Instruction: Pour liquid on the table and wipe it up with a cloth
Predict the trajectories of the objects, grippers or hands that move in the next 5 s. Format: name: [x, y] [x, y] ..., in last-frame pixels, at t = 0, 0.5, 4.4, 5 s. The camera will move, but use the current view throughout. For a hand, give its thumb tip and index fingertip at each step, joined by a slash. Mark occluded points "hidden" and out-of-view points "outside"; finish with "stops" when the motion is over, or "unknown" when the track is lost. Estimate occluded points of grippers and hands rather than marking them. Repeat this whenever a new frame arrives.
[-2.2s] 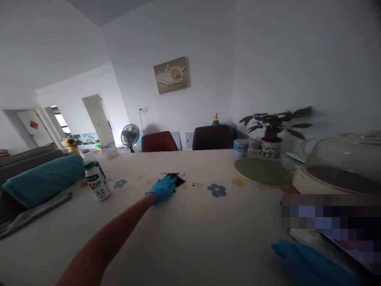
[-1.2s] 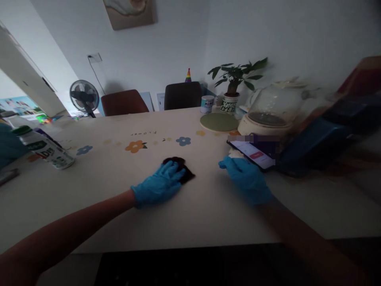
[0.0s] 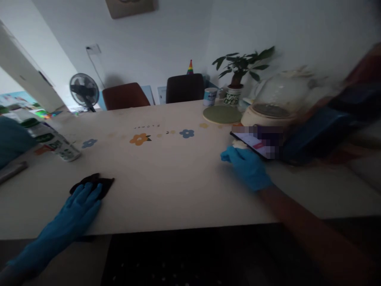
black cloth: [94, 187] [209, 201] [209, 129] hidden
left hand: [90, 212]/[104, 196] [208, 233]/[223, 216] [211, 132]/[209, 125] unknown
right hand: [227, 148]/[224, 155] [234, 141]/[228, 152] [192, 165]/[202, 174] [194, 165]/[205, 172]

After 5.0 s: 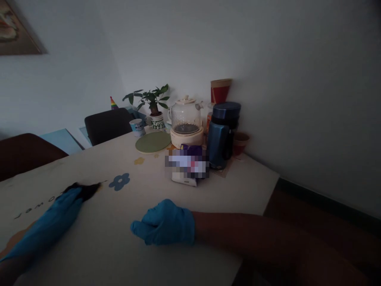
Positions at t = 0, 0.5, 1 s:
right hand: [134, 230]/[152, 229] [127, 225]/[148, 226] [128, 227]/[145, 228]

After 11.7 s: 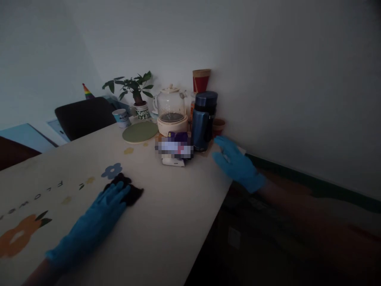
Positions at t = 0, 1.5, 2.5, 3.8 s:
black cloth: [126, 191] [21, 216] [28, 221] [32, 217]
left hand: [117, 205]/[127, 187] outside outside outside
right hand: [213, 154]/[214, 139] outside/[12, 218] [4, 252]/[21, 224] [10, 257]/[17, 227]

